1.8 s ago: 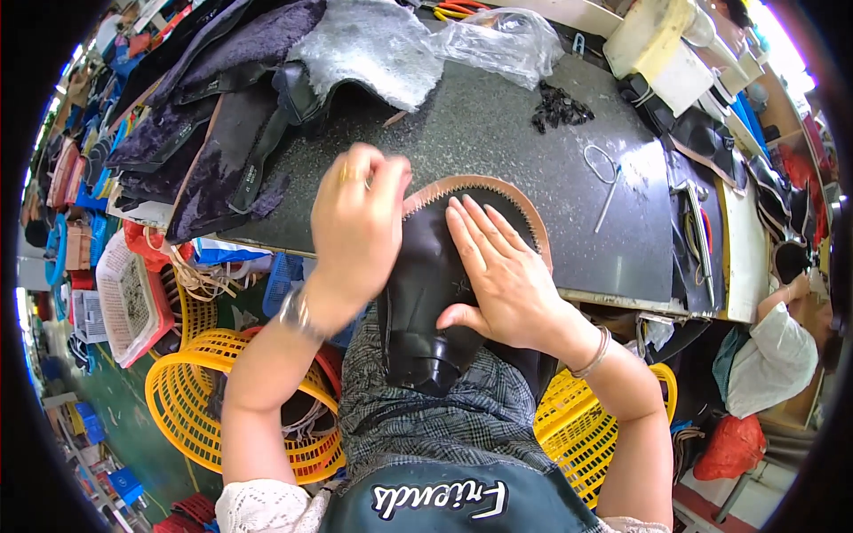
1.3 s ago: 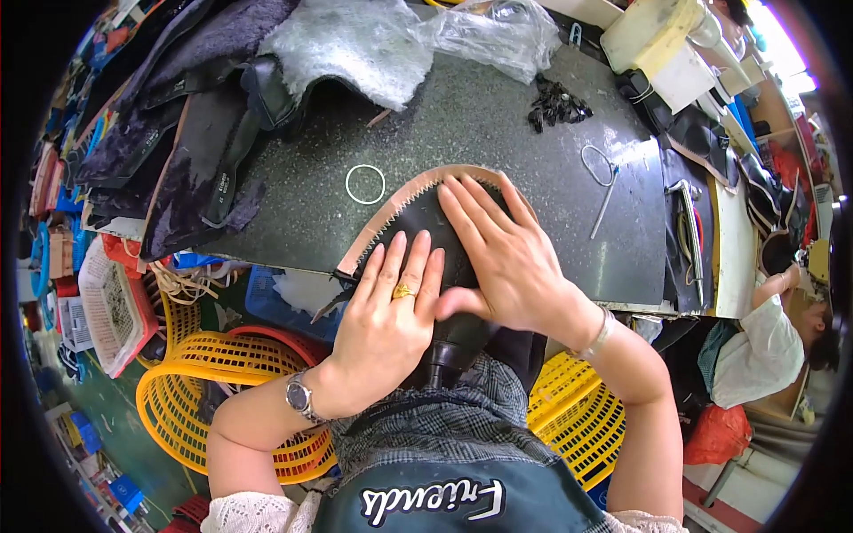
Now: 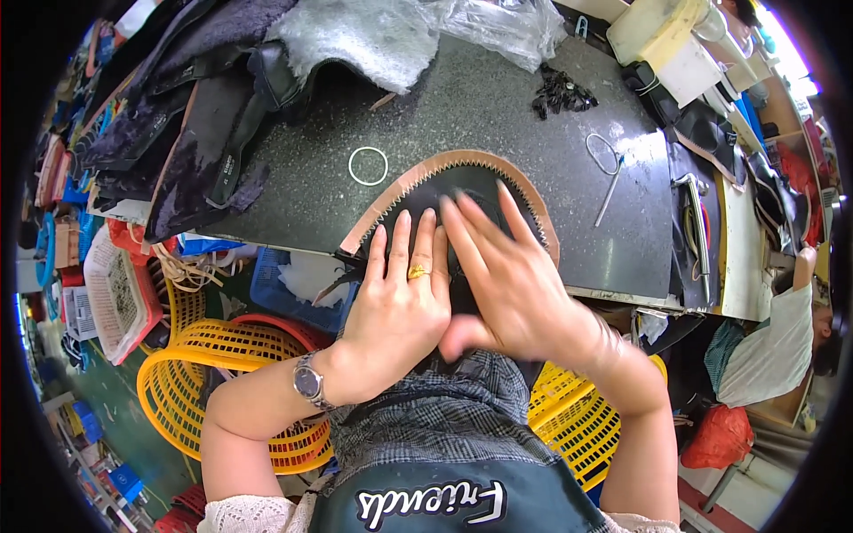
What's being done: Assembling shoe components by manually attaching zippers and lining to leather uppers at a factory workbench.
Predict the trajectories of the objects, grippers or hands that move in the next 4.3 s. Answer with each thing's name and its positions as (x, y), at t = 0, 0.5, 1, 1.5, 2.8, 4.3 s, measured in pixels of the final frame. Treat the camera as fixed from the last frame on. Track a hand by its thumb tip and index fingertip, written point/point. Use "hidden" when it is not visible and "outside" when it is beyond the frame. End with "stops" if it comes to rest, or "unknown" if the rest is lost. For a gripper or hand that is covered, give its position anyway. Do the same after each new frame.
black leather boot upper with tan trim: (446, 253) (466, 253) (473, 256) (462, 259) (454, 140) (602, 140)
left hand: (428, 289)/(433, 235) (432, 282)/(435, 229) (430, 282)/(442, 225) (413, 275)/(420, 225) (471, 260)/(477, 245) (638, 256)/(654, 170)
right hand: (439, 354)/(461, 210) (490, 374)/(507, 232) (483, 340)/(504, 194) (509, 242)/(518, 206) (545, 253)/(531, 216) (580, 190)/(640, 165)

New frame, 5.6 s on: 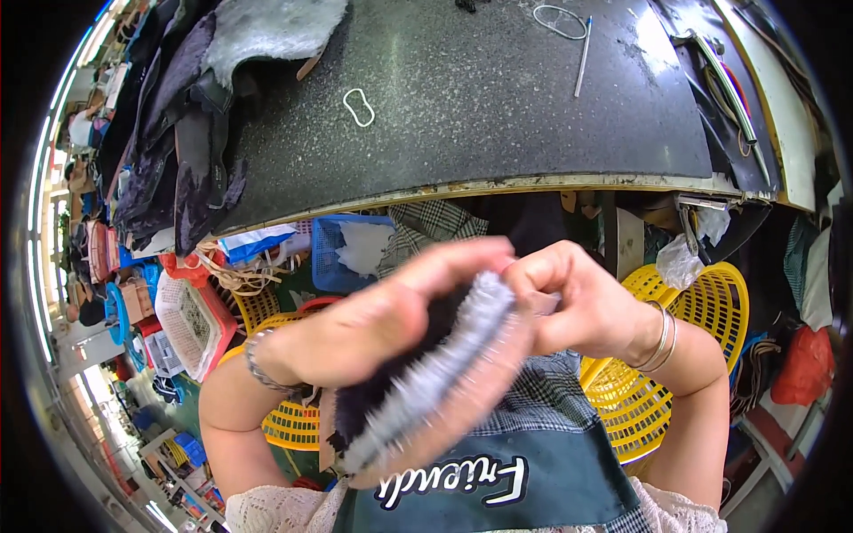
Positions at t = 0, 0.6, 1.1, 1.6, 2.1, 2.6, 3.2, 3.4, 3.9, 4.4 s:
black leather boot upper with tan trim: (426, 373) (430, 379) (411, 382) (406, 369) (417, 344) (399, 317) (385, 144) (383, 89) (311, 279) (320, 288)
left hand: (412, 297)/(498, 248) (454, 339)/(456, 333) (435, 354)/(437, 353) (435, 311)/(461, 299) (400, 354)/(403, 329) (377, 319)/(379, 288) (206, 210)/(200, 172) (217, 318)/(267, 207) (405, 370)/(397, 305) unknown
right hand: (505, 343)/(565, 317) (489, 360)/(535, 348) (490, 381)/(456, 382) (461, 353)/(428, 352) (439, 341)/(448, 330) (521, 255)/(534, 219) (476, 68)/(461, 60) (498, 46)/(477, 28) (434, 63)/(426, 68) (422, 273)/(417, 193)

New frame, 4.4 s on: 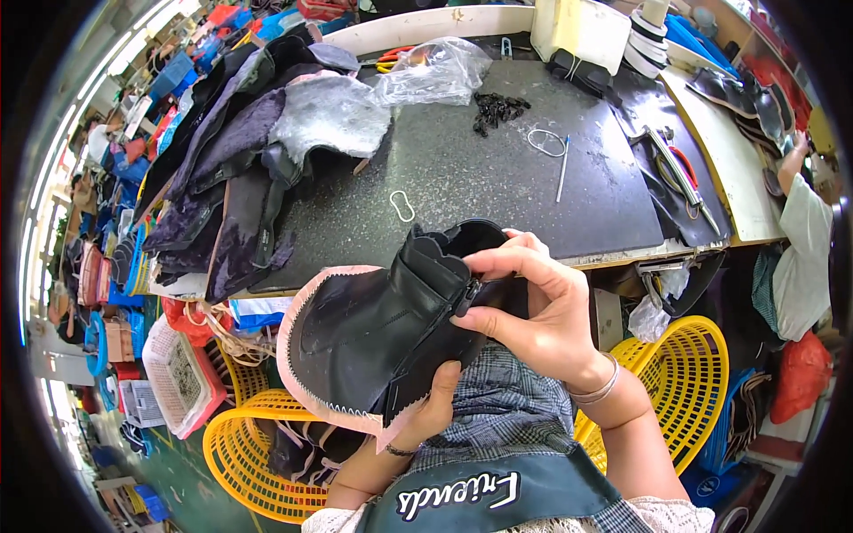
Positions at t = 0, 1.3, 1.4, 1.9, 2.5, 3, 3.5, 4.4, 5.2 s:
black leather boot upper with tan trim: (393, 326) (460, 408) (458, 407) (459, 415) (458, 410) (457, 406) (456, 408) (442, 383) (433, 372)
right hand: (465, 321)/(470, 265) (469, 379)/(459, 370) (470, 380)/(457, 371) (454, 390)/(453, 374) (463, 379)/(461, 371) (455, 361)/(461, 355) (450, 362)/(463, 357) (474, 399)/(454, 382) (519, 361)/(506, 345)

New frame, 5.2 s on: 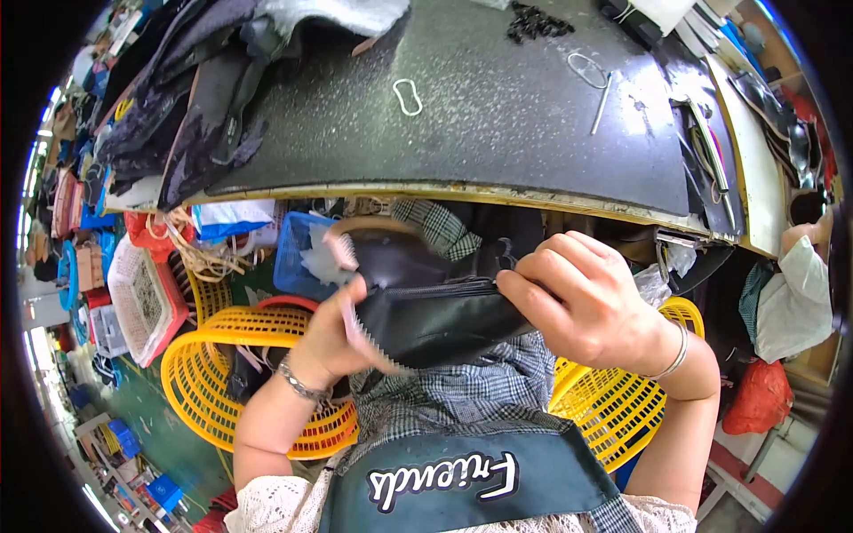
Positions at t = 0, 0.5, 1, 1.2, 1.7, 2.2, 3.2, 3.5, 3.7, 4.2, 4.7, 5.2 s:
black leather boot upper with tan trim: (420, 304) (392, 283) (457, 226) (761, 71) (693, 59) stops
thin marking pen with blue tip: (601, 104) (601, 104) (601, 104) (601, 104) (601, 104) (572, 4) (333, 68) (305, 36) outside outside outside (297, 0)
purple fur-lined boot upper with pale gray toe lining: (220, 33) (220, 33) (220, 33) (220, 33) (220, 33) (220, 33) (220, 33) (220, 33) (220, 33) (200, 19) (210, 28) (224, 28)
left hand: (359, 274)/(412, 269) (462, 315)/(442, 253) (436, 334)/(463, 264) (467, 286)/(475, 222) (213, 124)/(206, 86) (208, 81)/(218, 63) (294, 140)/(284, 111) (290, 143)/(279, 109) (242, 98)/(230, 66) (224, 73)/(225, 59) (241, 82)/(245, 60) (243, 84)/(246, 55)
right hand: (535, 310)/(527, 288) (519, 289)/(526, 267) (532, 249)/(474, 268) (790, 140)/(792, 119) (642, 68)/(617, 27) (580, 30)/(574, 35) (289, 89)/(305, 80) (291, 35)/(293, 48) outside/(269, 13) (254, 18)/(277, 21) (264, 14)/(283, 28) (270, 26)/(284, 32)

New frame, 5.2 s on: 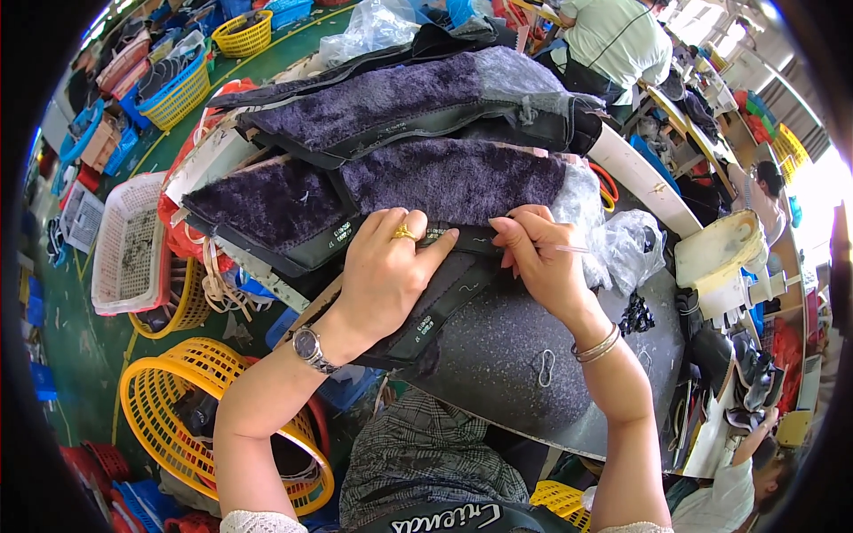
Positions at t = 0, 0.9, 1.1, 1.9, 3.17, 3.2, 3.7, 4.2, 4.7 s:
thin marking pen with blue tip: (546, 247) (504, 112) (486, 103) (402, 200) (463, 113) (456, 119) (457, 132) (527, 324) (558, 321)
dark fur-lined boot upper with gray toe lining: (380, 60) (380, 60) (380, 60) (380, 60) (347, 133) (350, 133) (348, 134) (318, 78) (460, 483)
purple fur-lined boot upper with pale gray toe lining: (460, 187) (473, 215) stops
left hand: (429, 257)/(454, 234) (395, 187)/(405, 135) (357, 179)/(378, 147) (280, 269)/(300, 234) (353, 202)/(361, 174) (356, 219)/(359, 188) (359, 220)/(362, 188) (244, 176)/(250, 154) (399, 520)/(400, 515)
right hand: (494, 225)/(497, 237) (441, 73)/(445, 99) (426, 78)/(443, 114) (340, 179)/(348, 214) (424, 71)/(419, 105) (396, 89)/(401, 125) (393, 118)/(408, 139) (507, 319)/(510, 310) (684, 425)/(687, 411)

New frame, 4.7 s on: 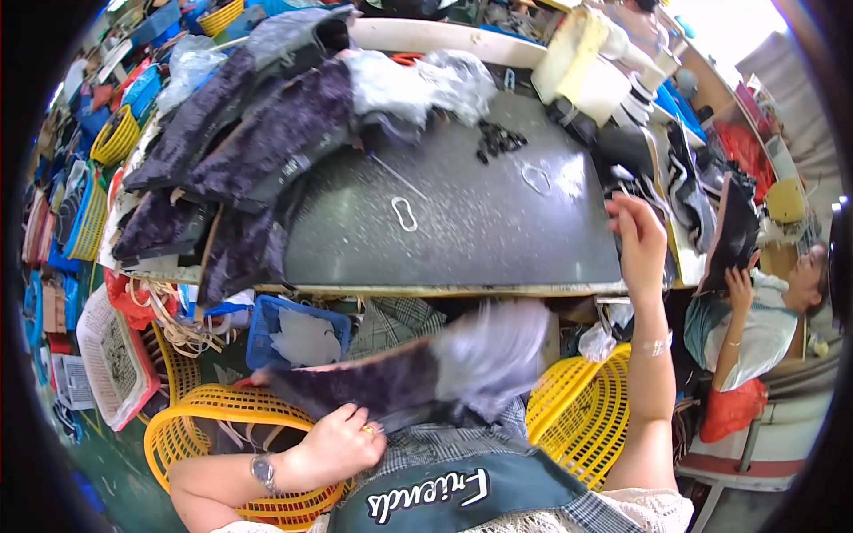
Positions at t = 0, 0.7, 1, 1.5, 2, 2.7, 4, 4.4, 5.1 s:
dark fur-lined boot upper with gray toe lining: (407, 377) (443, 363) (447, 371) (446, 369) (476, 357) (480, 357) (449, 388) (448, 385) (455, 381)
small black zipper slider: hidden hidden hidden hidden hidden (522, 192) (446, 340) (457, 358) hidden
left hand: (371, 442)/(370, 437) (416, 326)/(391, 291) (440, 343)/(424, 331) (417, 350)/(415, 337) (440, 374)/(464, 371) (426, 366)/(446, 363) (456, 351)/(440, 317) (444, 356)/(452, 348) (468, 405)/(472, 400)
right hand: (617, 212)/(608, 196) (443, 412)/(420, 392) (451, 318)/(435, 320) (440, 326)/(436, 334) (539, 143)/(540, 137) (525, 204)/(523, 196) (462, 338)/(459, 335) (467, 365)/(463, 363) (480, 361)/(485, 342)

